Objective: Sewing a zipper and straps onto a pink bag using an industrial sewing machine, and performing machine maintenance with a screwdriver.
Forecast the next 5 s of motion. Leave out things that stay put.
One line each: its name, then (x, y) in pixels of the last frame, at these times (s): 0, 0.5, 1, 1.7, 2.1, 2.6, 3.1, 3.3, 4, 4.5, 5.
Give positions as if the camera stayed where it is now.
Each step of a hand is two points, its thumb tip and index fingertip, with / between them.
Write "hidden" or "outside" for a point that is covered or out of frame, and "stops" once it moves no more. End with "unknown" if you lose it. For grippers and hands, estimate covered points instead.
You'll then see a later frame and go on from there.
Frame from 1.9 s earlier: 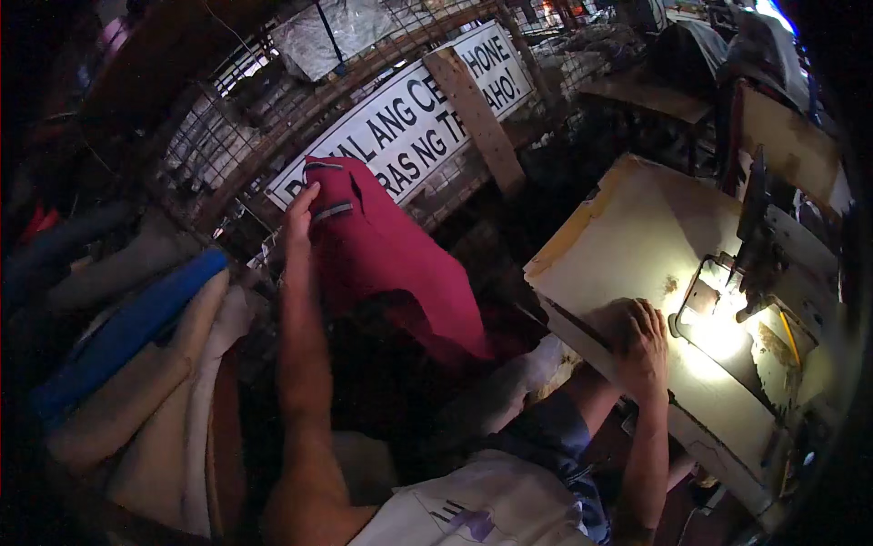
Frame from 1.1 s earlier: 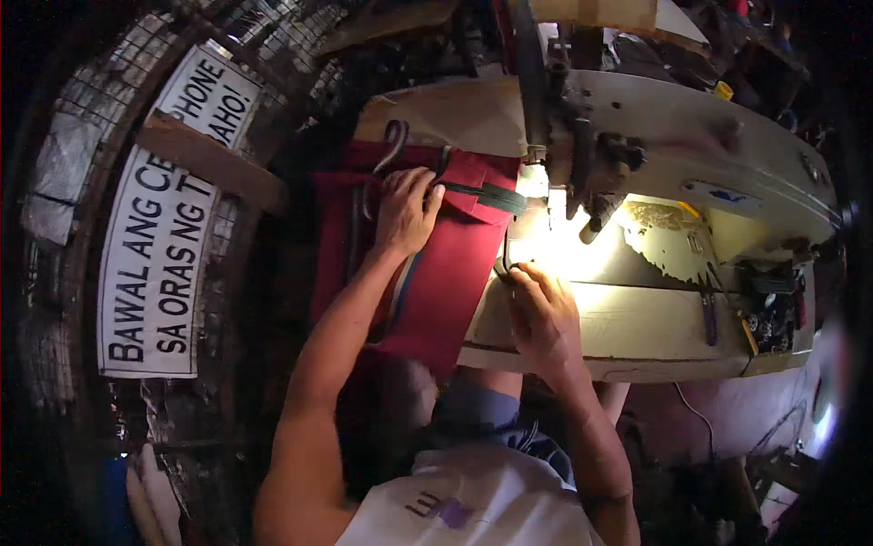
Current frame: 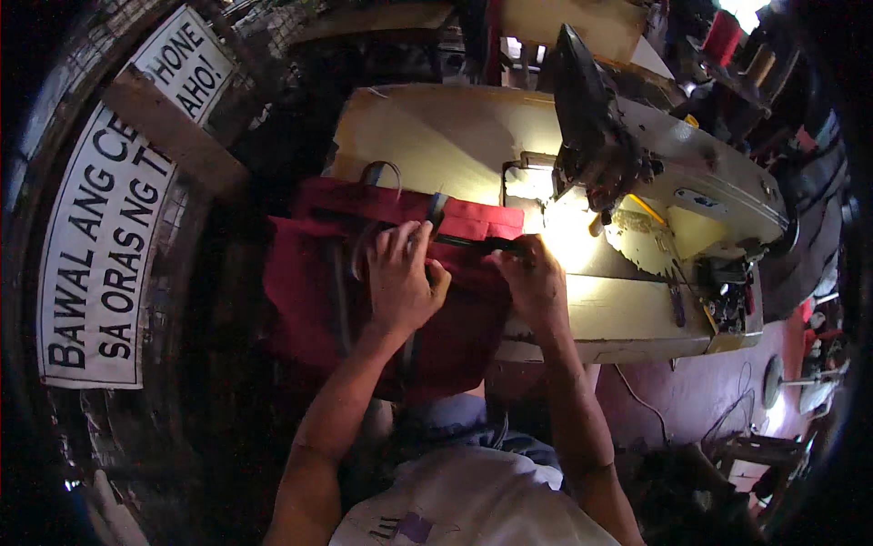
pink bag with striped straps and zipper: (389, 287) (386, 291) (403, 279) (403, 286) (401, 281) (405, 281) (412, 281) (415, 280) (435, 277) (446, 278) (448, 279)
left hand: (434, 263)/(428, 223) (481, 259)/(497, 232) (492, 265)/(505, 248) (483, 238)/(491, 236) (481, 233)/(484, 219) (526, 246)/(530, 235) (528, 264)/(535, 242) (523, 270)/(528, 233) (510, 255)/(520, 247) (513, 258)/(525, 250) (518, 252)/(527, 247)
right hand: (496, 256)/(513, 242) (510, 261)/(531, 230) (512, 263)/(533, 235) (496, 267)/(516, 235) (459, 263)/(472, 220) (487, 275)/(450, 269) (537, 253)/(537, 261) (535, 257)/(535, 260) (584, 298)/(597, 277) (743, 312)/(750, 302) (757, 306)/(760, 303)

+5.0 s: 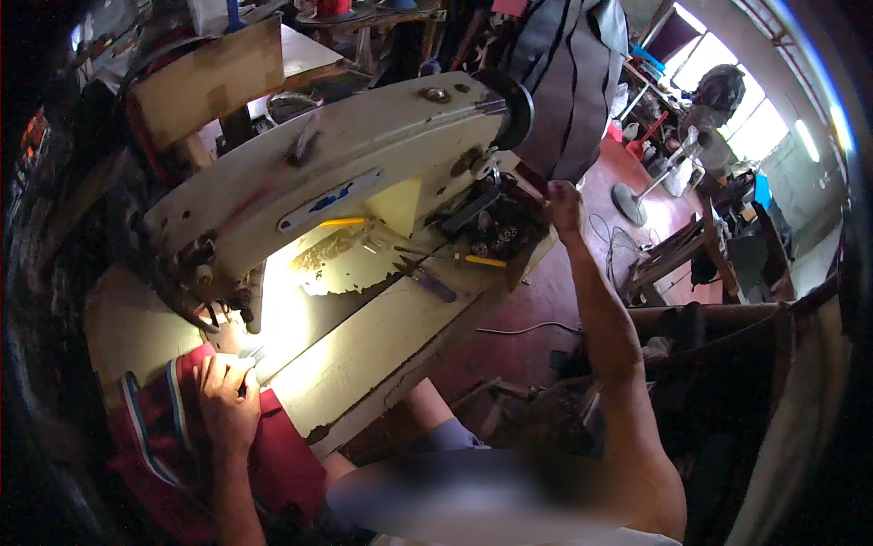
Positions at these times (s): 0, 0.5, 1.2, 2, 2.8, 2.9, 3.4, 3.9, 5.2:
pink bag with striped straps and zipper: (216, 444) (207, 449) (209, 449) (210, 449) (189, 427) (189, 427) (188, 428) (189, 428) (197, 432)
small red fabric strip: (535, 180) (298, 380) (242, 354) (245, 358) (232, 349) stops
left hand: (249, 371)/(249, 364) (255, 371)/(233, 342) (260, 368)/(246, 350) (260, 365)/(254, 349) (253, 374)/(256, 356) (254, 372)/(256, 354) (255, 373)/(260, 350) stops
right hand: (548, 188)/(550, 181) (342, 345)/(340, 342) (266, 336)/(265, 330) (283, 359)/(264, 340) (296, 356)/(271, 342) (290, 361)/(274, 346) (302, 352)/(285, 344) (295, 361)/(274, 347) (287, 364)/(267, 332)

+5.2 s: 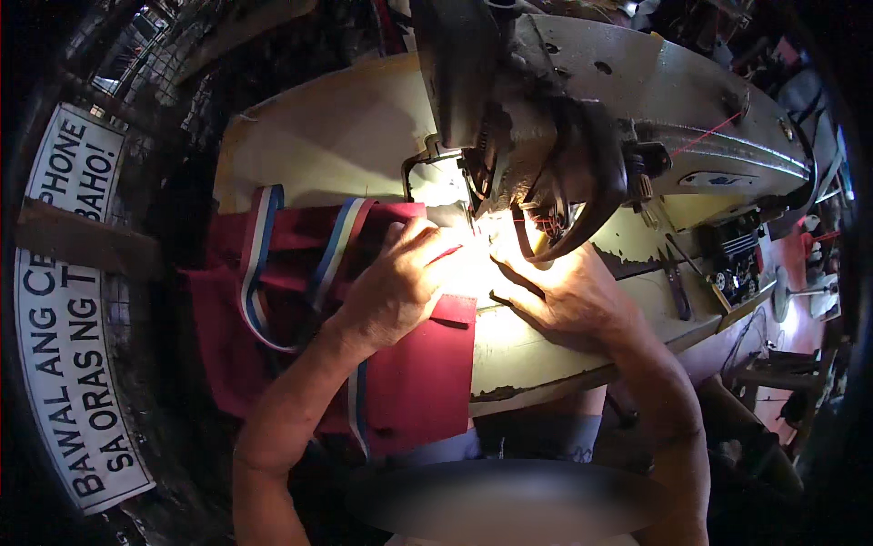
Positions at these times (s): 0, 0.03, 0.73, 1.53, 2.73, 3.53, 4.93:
small red fabric strip: (467, 257) (467, 256) (467, 252) (467, 253) (466, 246) (466, 248) (462, 237)
left hand: (447, 280)/(474, 259) (447, 279)/(475, 257) (445, 280)/(472, 256) (444, 274)/(463, 256) (443, 265)/(468, 252) (444, 270)/(467, 252) (439, 263)/(472, 238)
right hand: (504, 296)/(497, 248) (503, 297)/(497, 248) (503, 293)/(499, 248) (535, 249)/(542, 244) (702, 264)/(720, 239) (627, 275)/(632, 244) (693, 264)/(698, 238)

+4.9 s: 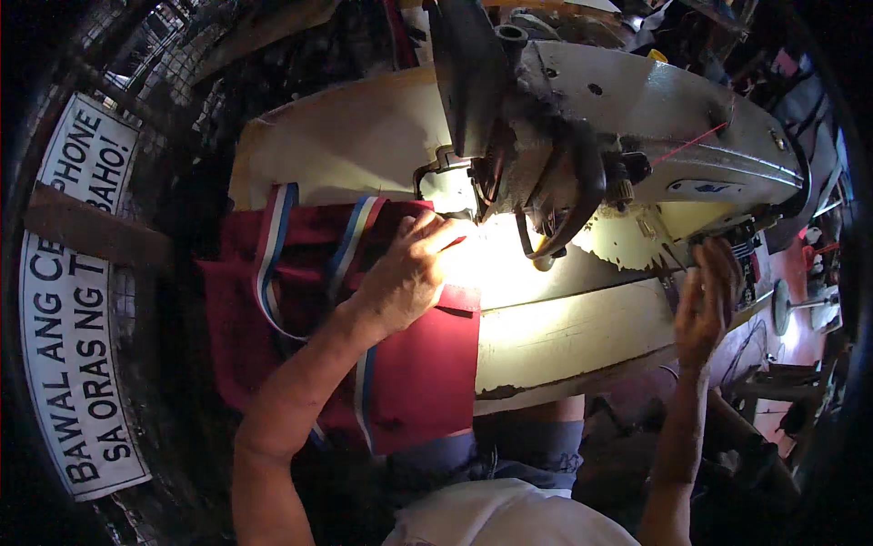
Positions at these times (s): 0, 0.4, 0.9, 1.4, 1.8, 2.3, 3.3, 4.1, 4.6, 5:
pink bag with striped straps and zipper: (344, 321) (347, 322) (346, 323) (344, 325) (343, 325) (343, 326) (346, 321) (326, 356) (308, 364) (300, 366)
small red fabric strip: (469, 243) (472, 237) (471, 236) (471, 235) (470, 236) (469, 232) (468, 204) (360, 218) (352, 227) (343, 229)
purple thread snips: (670, 287) (670, 287) (670, 287) (670, 287) (670, 287) (670, 287) (670, 287) (670, 291) (419, 255) (380, 227)
right hand: (688, 271)/(692, 247) (710, 272)/(721, 247) (716, 276)/(723, 252) (714, 272)/(712, 257) (713, 272)/(711, 258) (787, 242)/(798, 219) (801, 167)/(799, 148) (670, 292)/(681, 270) (437, 277)/(435, 245) (391, 234)/(401, 227)

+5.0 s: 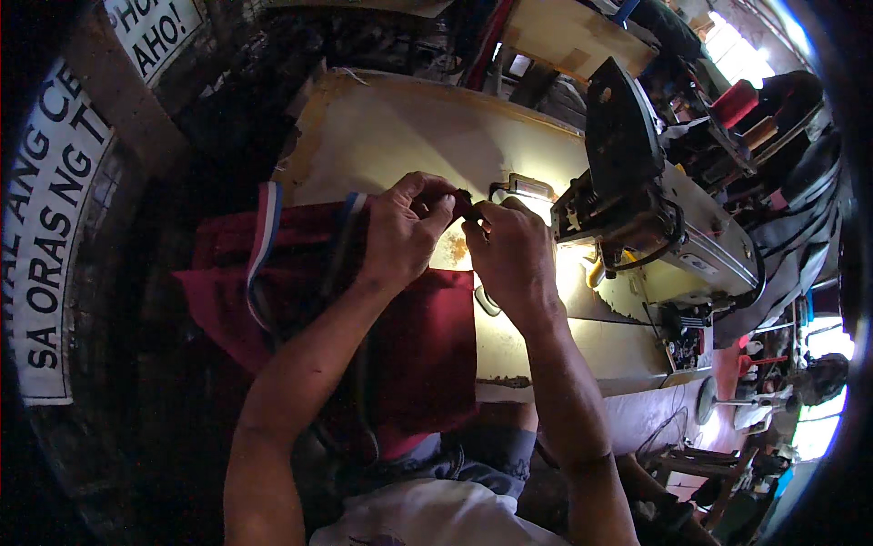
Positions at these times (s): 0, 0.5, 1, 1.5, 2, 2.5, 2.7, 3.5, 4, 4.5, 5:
pink bag with striped straps and zipper: (344, 317) (379, 330) (401, 338) (399, 334) (401, 337) (399, 350) (400, 345) (410, 339) (412, 335) (410, 334) (416, 340)
small red fabric strip: (450, 203) (515, 276) (515, 277) (519, 272) (496, 290) (506, 285) (505, 286) (515, 283) (519, 278) (515, 277) (522, 285)
purple thread snips: (476, 216) (542, 291) (545, 296) (534, 283) (586, 311) (625, 334) stops
left hand: (450, 197)/(454, 192) (514, 271)/(517, 242) (521, 253)/(522, 239) (522, 250)/(521, 232) (493, 209)/(493, 192) (500, 278)/(498, 270) (511, 278)/(508, 270) (496, 304)/(498, 294) (506, 296)/(504, 289) (504, 293)/(499, 284) (513, 290)/(506, 274)
right hand: (476, 225)/(482, 222) (520, 288)/(518, 293) (525, 288)/(524, 302) (525, 282)/(534, 282) (578, 309)/(591, 300) (497, 316)/(516, 296) (483, 309)/(506, 291) (514, 313)/(520, 304) (514, 306)/(510, 303) (505, 301)/(508, 306) (518, 298)/(532, 295)

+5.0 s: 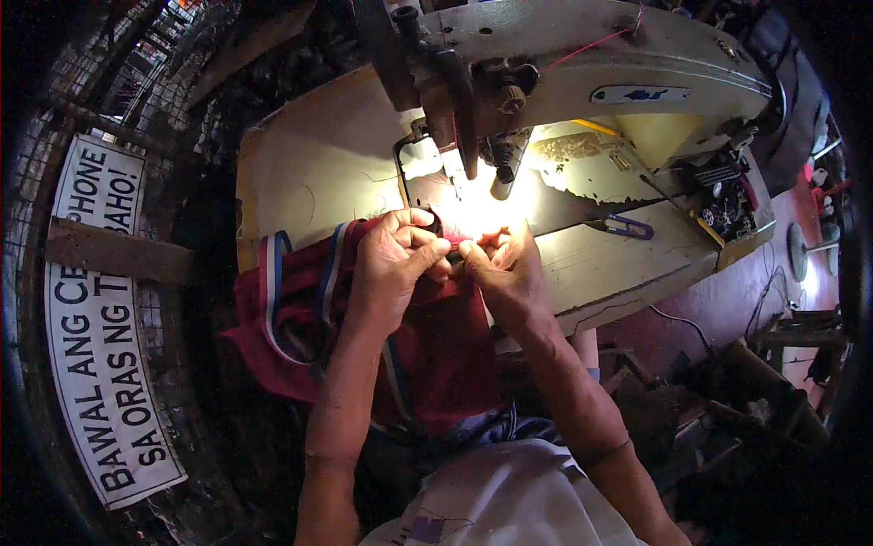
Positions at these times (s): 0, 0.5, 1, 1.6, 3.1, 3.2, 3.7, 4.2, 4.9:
pink bag with striped straps and zipper: (368, 328) (366, 325) (361, 330) (357, 332) (369, 317) (368, 313) stops
small red fabric strip: (454, 229) (455, 230) (446, 233) (473, 228) (489, 212) (489, 212) (498, 222) (496, 258) (488, 255)
left hand: (442, 241)/(433, 227) (451, 243)/(449, 252) (441, 232)/(440, 250) (444, 239)/(435, 216) (471, 208)/(477, 209) (472, 209)/(478, 212) (480, 234)/(486, 222) (481, 262)/(486, 247) (476, 253)/(469, 220)
right hand: (463, 243)/(483, 232) (462, 246)/(480, 232) (462, 283)/(458, 249) (496, 252)/(496, 242) (529, 196)/(523, 186) (529, 196)/(524, 186) (523, 208)/(511, 202) (507, 253)/(494, 250) (494, 249)/(487, 236)

